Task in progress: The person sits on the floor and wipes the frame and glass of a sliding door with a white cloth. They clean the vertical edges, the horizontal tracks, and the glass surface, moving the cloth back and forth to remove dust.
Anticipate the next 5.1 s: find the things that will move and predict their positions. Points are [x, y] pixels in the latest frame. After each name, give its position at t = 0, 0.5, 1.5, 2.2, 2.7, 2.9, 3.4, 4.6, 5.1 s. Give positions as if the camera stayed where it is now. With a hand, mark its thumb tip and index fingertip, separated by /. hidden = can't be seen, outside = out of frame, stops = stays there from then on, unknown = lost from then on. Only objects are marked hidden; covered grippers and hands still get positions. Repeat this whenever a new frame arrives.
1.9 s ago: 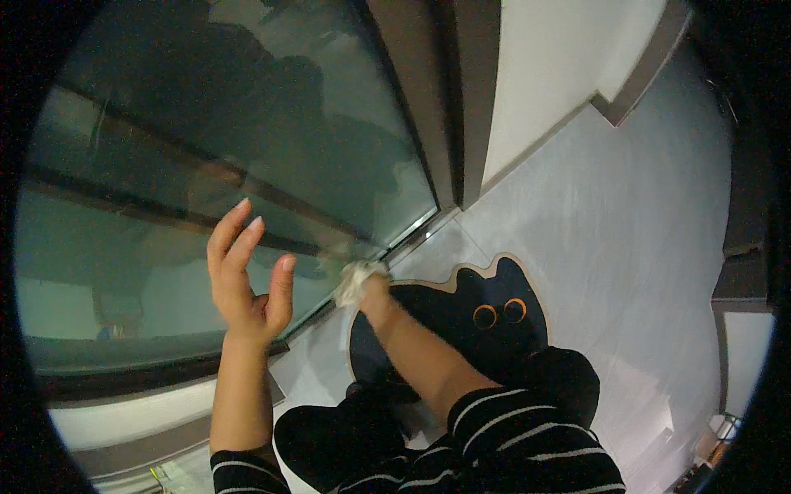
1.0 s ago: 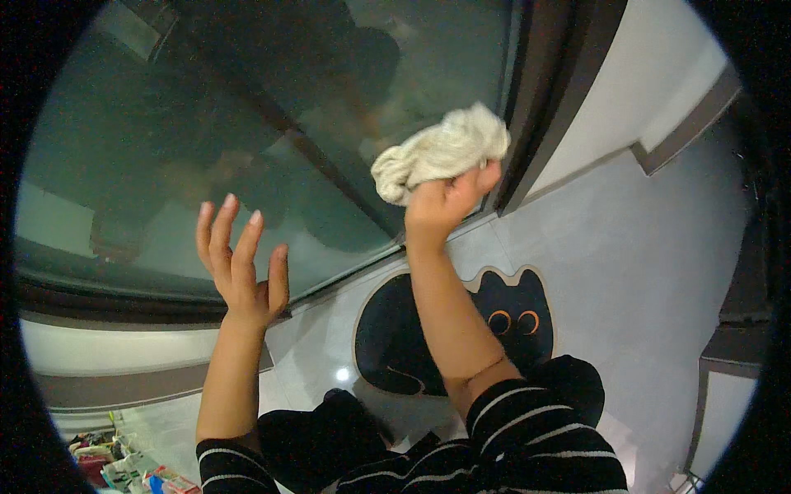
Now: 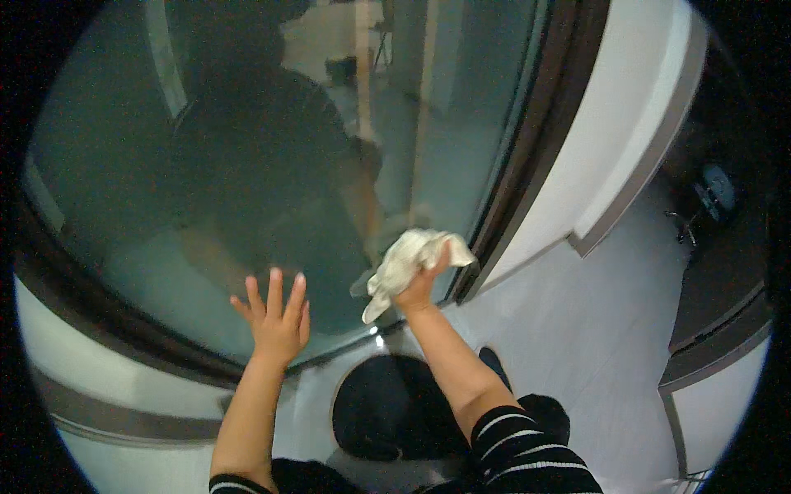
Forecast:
white cloth: [412, 263] [322, 169] hidden [84, 254] [29, 271] [190, 362] [326, 165] [415, 312] [437, 309]
left hand: [302, 303]/[302, 279] [351, 283]/[358, 259] [353, 309]/[365, 280] [348, 328]/[352, 299] [339, 345]/[343, 318] [335, 375]/[341, 349] [279, 360]/[269, 346] [296, 373]/[274, 347] [291, 375]/[268, 348]
right hand: [387, 266]/[412, 243] [344, 181]/[322, 156] unknown

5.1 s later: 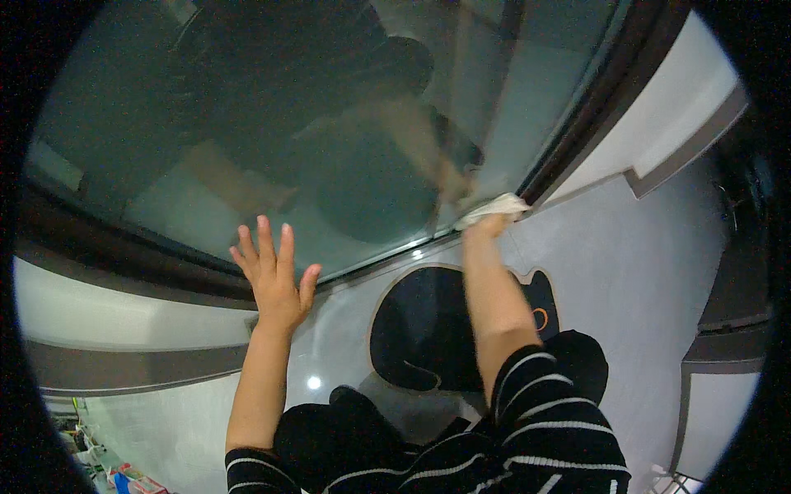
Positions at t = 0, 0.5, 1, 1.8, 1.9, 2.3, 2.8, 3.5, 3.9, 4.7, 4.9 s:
white cloth: [494, 210] [426, 246] [466, 234] [309, 282] [295, 280] [244, 284] [164, 190] outside [437, 156] [524, 95] hidden
left hand: [317, 263]/[290, 225] [312, 261]/[286, 223] [328, 258]/[304, 218] [249, 295]/[235, 258] [235, 304]/[218, 263] [167, 343]/[138, 315] [183, 315]/[161, 282] [331, 214]/[289, 172] [328, 235]/[290, 201] [350, 236]/[315, 203] [353, 235]/[319, 202]
right hand: [504, 204]/[496, 196] [444, 236]/[441, 237] [469, 230]/[467, 227] [310, 271]/[302, 269] [296, 270]/[289, 266] [259, 297]/[250, 297] [189, 234]/[170, 226] outside [434, 170]/[418, 152] [495, 99]/[526, 72] unknown

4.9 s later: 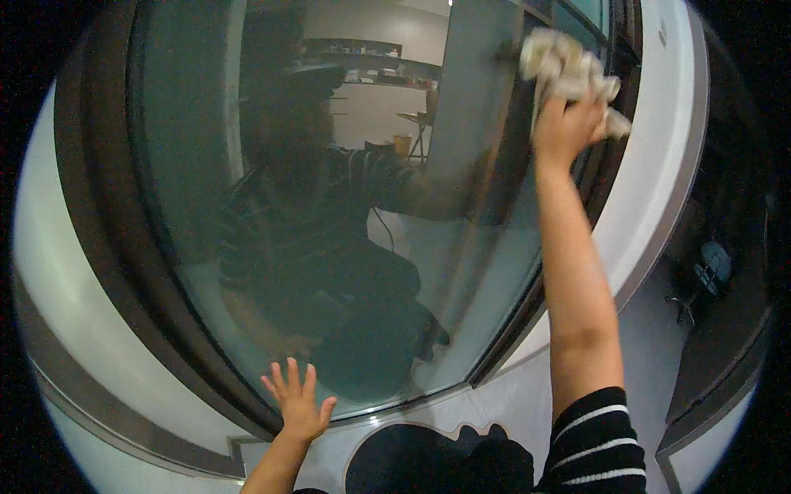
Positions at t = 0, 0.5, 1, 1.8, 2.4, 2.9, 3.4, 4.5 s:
white cloth: [569, 74] [381, 357] [225, 156] [177, 278] [172, 254] [418, 16] outside [597, 36]
left hand: [331, 400]/[305, 368] [334, 410]/[297, 379] [328, 406]/[288, 375] [299, 418]/[251, 391] [294, 429]/[244, 402] [309, 342]/[271, 297] outside outside
right hand: [544, 93]/[575, 77] [402, 356]/[381, 354] [272, 188]/[254, 142] [195, 315]/[179, 301] [179, 302]/[162, 272] [429, 72]/[443, 21] [383, 9]/outside [592, 40]/[601, 29]

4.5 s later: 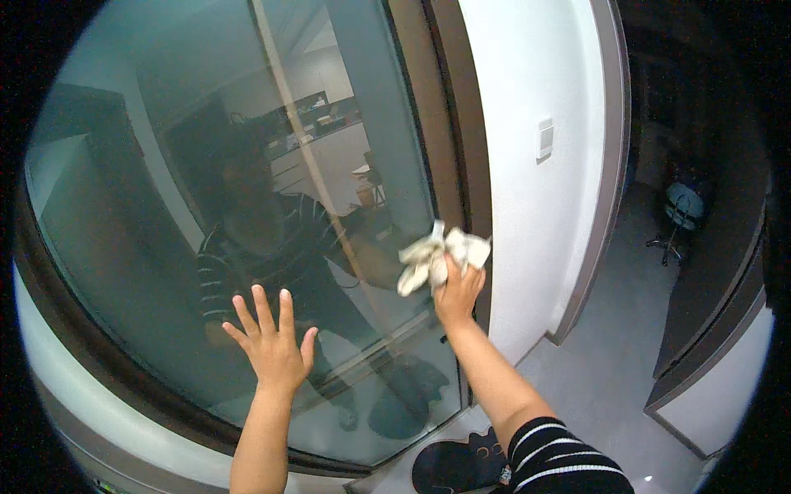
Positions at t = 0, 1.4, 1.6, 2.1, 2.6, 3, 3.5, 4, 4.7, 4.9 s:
white cloth: [441, 257] [191, 369] [170, 348] [136, 359] [46, 195] [138, 290] [70, 272] hidden hidden hidden
left hand: [305, 328]/[278, 292] [229, 416]/[217, 399] [203, 418]/[188, 403] [198, 393]/[165, 374] [203, 398]/[171, 379] [145, 352]/[107, 331] [104, 299]/[75, 275] [93, 301]/[61, 287] [98, 323]/[67, 306] [101, 323]/[64, 304]
right hand: [437, 264]/[444, 246] [211, 378]/[193, 373] [190, 350]/[171, 344] [149, 354]/[133, 350] [71, 228]/[50, 213] [168, 288]/[144, 282] [94, 291]/[81, 287] unknown

